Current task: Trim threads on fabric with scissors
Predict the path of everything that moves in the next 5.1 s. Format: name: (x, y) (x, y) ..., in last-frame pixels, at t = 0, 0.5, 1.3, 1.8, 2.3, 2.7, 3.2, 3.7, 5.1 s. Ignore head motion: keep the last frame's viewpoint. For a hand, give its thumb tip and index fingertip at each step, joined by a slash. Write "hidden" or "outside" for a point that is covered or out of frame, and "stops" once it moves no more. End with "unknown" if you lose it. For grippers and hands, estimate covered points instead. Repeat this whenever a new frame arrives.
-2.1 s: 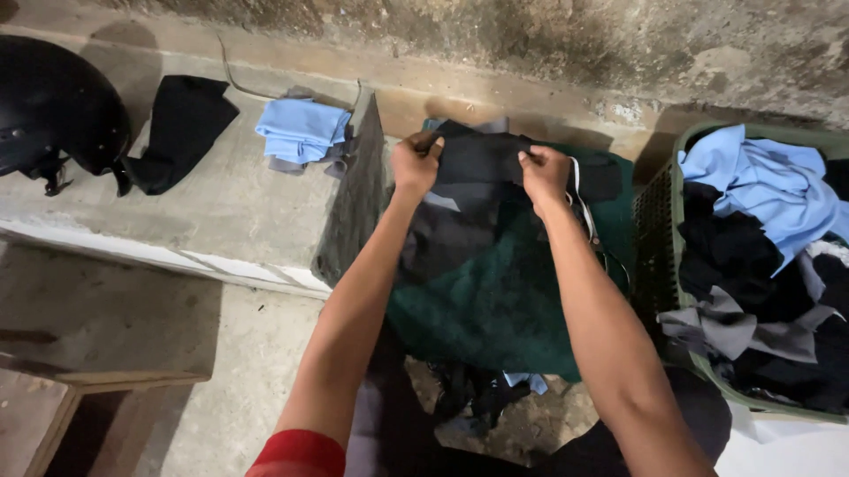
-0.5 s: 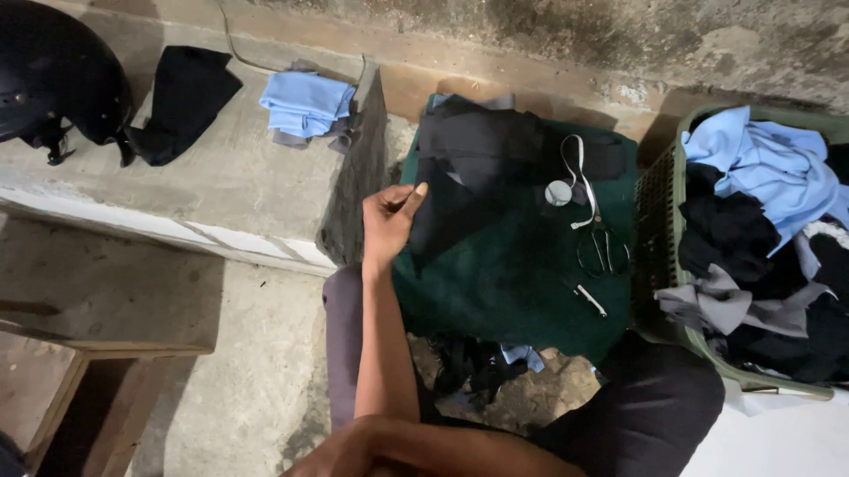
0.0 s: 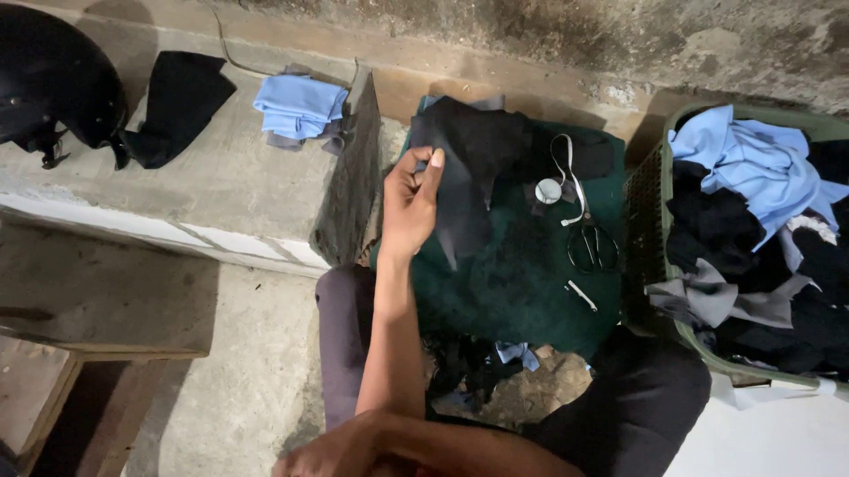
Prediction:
dark gray fabric scrap: (458, 205) (468, 185) (475, 215) (472, 279) (489, 280) (498, 273) (496, 280) (497, 270) (471, 270)
black-handled scissors: (589, 232) (589, 232) (589, 232) (589, 232) (589, 232) hidden hidden hidden (641, 265)
left hand: (437, 161)/(441, 171) (444, 162)/(435, 129) (434, 200)/(442, 173) (451, 244)/(431, 207) (506, 278)/(493, 280) (500, 254)/(481, 271) (498, 259)/(473, 281) (501, 247)/(495, 262) (501, 255)/(500, 224)

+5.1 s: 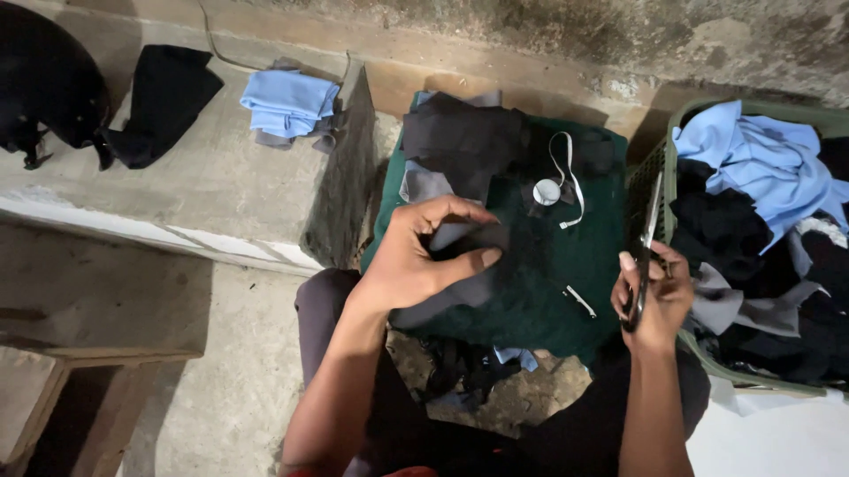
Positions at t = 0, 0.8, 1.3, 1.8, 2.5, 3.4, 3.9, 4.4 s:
dark gray fabric scrap: (467, 265) (474, 266) (478, 253) (483, 261) (528, 237) (507, 303) (483, 286) (484, 264)
black-handled scissors: (643, 258) (596, 254) (602, 241) (588, 239) (595, 233) (589, 237) (597, 240) (596, 248)
left hand: (498, 250)/(497, 218) (513, 260)/(528, 204) (473, 231)/(459, 238) (490, 233)/(470, 237) (459, 221)/(467, 229) (502, 284)/(478, 278) (485, 296)/(461, 281) (489, 275)/(452, 250)
right hand: (625, 254)/(649, 247) (548, 272)/(554, 243) (533, 236)/(568, 222) (524, 237)/(557, 224) (532, 229)/(566, 218) (523, 244)/(548, 229) (530, 249)/(557, 232) (530, 252)/(560, 236)

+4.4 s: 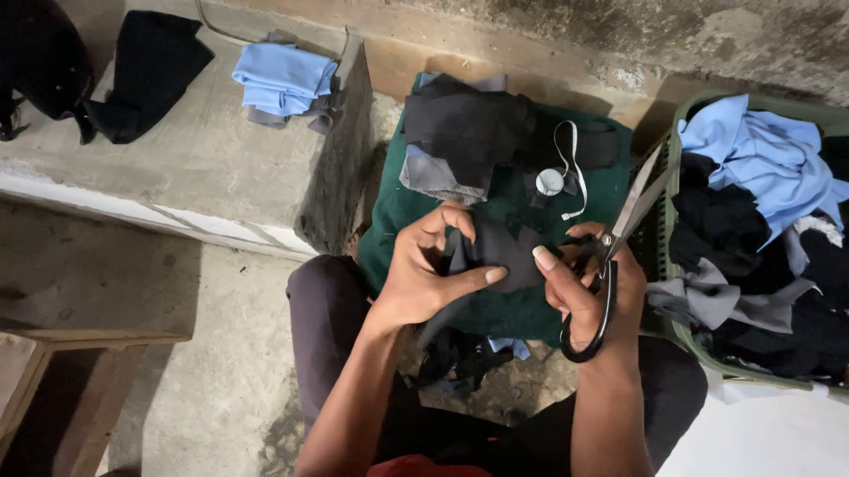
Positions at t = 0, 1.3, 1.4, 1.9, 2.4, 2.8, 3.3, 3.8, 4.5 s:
dark gray fabric scrap: (494, 262) (469, 241) (466, 239) (471, 245) (472, 243) (481, 250) (487, 249) (472, 258) (481, 273)
black-handled scissors: (608, 248) (579, 305) (571, 326) (533, 343) (530, 344) (531, 339) (536, 329) (565, 285) (583, 249)
left hand: (500, 274)/(462, 247) (490, 258)/(478, 196) (491, 254)/(478, 191) (498, 272)/(492, 193) (493, 268)/(484, 192) (498, 269)/(500, 204) (503, 268)/(498, 205) (490, 277)/(476, 218) (478, 281)/(480, 261)
right hand: (541, 251)/(572, 235) (564, 317)/(541, 281) (560, 338)/(528, 300) (535, 358)/(486, 326) (527, 356)/(476, 321) (529, 352)/(479, 323) (531, 342)/(486, 321) (543, 294)/(511, 263) (519, 253)/(539, 229)

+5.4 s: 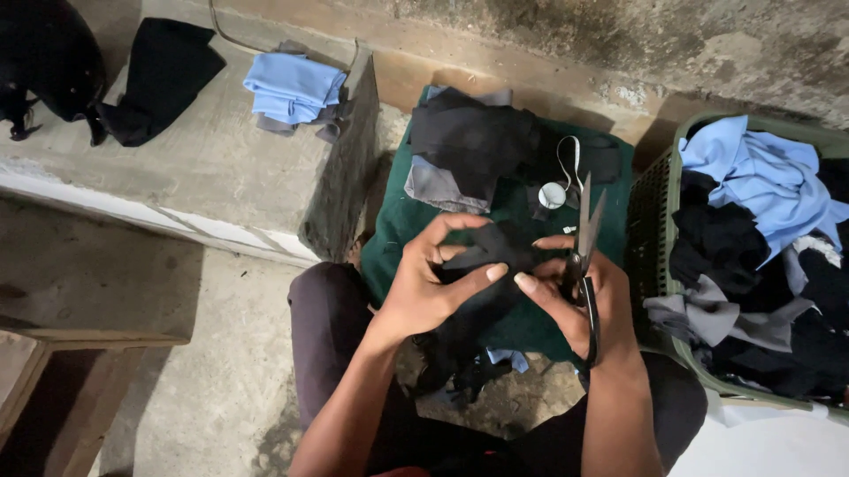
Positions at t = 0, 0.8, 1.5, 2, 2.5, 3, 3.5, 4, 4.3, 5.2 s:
dark gray fabric scrap: (491, 272) (494, 285) (497, 288) (511, 292) (522, 301) (532, 301) (534, 298) (524, 291) (526, 284) (513, 292)
black-handled scissors: (581, 265) (595, 278) (599, 285) (620, 286) (642, 291) (659, 299) (670, 305) (671, 294) (676, 297) (651, 284)
left hand: (499, 270)/(492, 219) (511, 280)/(515, 233) (513, 276)/(516, 223) (511, 274)/(510, 235) (514, 292)/(511, 266) (508, 283)/(506, 272) (498, 284)/(499, 273) (494, 278)/(496, 275) (494, 279)/(496, 273) (507, 274)/(485, 281)
right hand: (521, 274)/(534, 245) (532, 285)/(546, 256) (536, 284)/(555, 256) (552, 282)/(573, 260) (565, 286)/(592, 257) (574, 289)/(604, 259) (579, 292)/(616, 259) (579, 284)/(622, 248) (581, 284)/(626, 250) (555, 293)/(592, 247)

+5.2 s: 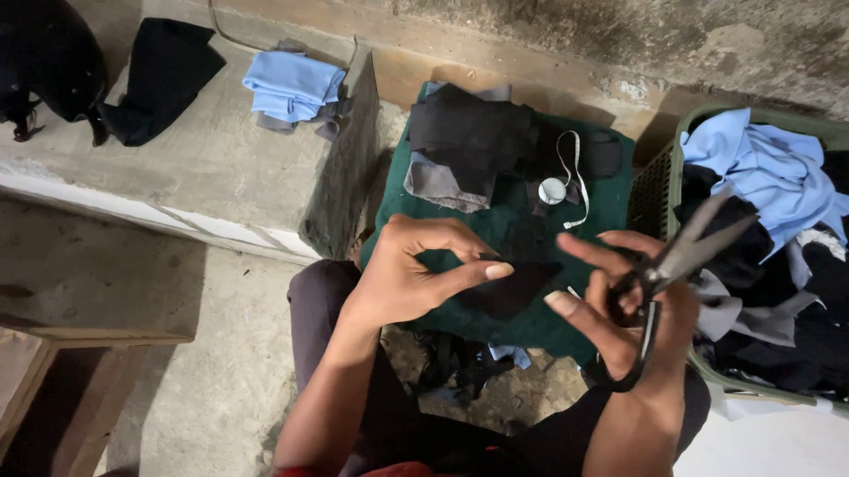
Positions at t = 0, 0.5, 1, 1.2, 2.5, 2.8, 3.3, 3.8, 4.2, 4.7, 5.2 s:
dark gray fabric scrap: (511, 288) (498, 316) (503, 317) (510, 320) (492, 308) (500, 305) (496, 305) (493, 302) (479, 296) (477, 292) (472, 299)
black-handled scissors: (650, 278) (604, 275) (606, 281) (610, 286) (598, 301) (599, 294) (593, 299) (583, 288) (568, 276) (568, 290) (570, 296)
left hand: (505, 270)/(483, 276) (508, 274)/(487, 275) (505, 285)/(489, 279) (506, 286)/(484, 285) (504, 282)/(507, 277) (506, 280)/(507, 275) (505, 284)/(505, 279) (513, 264)/(507, 265) (503, 249)/(499, 248) (491, 233)/(492, 232) (484, 231)/(486, 225)
right hand: (554, 288)/(590, 241) (525, 283)/(558, 236) (528, 286)/(557, 243) (530, 287)/(560, 245) (525, 290)/(558, 246) (527, 283)/(562, 242) (525, 285)/(557, 246) (524, 276)/(551, 241) (519, 281)/(538, 243) (519, 296)/(528, 262) (518, 307)/(525, 274)

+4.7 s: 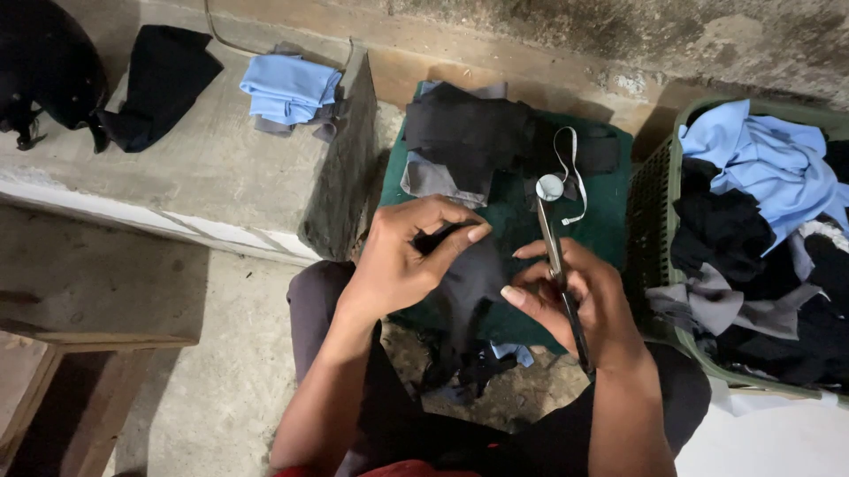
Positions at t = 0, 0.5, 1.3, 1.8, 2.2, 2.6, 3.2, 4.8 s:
dark gray fabric scrap: (467, 285) (463, 292) (469, 238) (496, 263) (478, 280) (484, 286) (482, 297) (465, 270)
black-handled scissors: (561, 282) (563, 289) (595, 268) (563, 246) (547, 249) (552, 253) (596, 243) (587, 238)
left hand: (480, 226)/(481, 226) (474, 225)/(476, 218) (456, 215)/(455, 208) (488, 286)/(496, 285) (482, 311)/(501, 302) (440, 282)/(437, 234) (448, 233)/(459, 250) (436, 220)/(446, 214)
right hand: (513, 290)/(521, 255) (512, 300)/(518, 268) (538, 262)/(554, 241) (503, 247)/(524, 239) (493, 268)/(509, 251) (491, 283)/(513, 244) (534, 264)/(546, 237) (521, 248)/(535, 228)

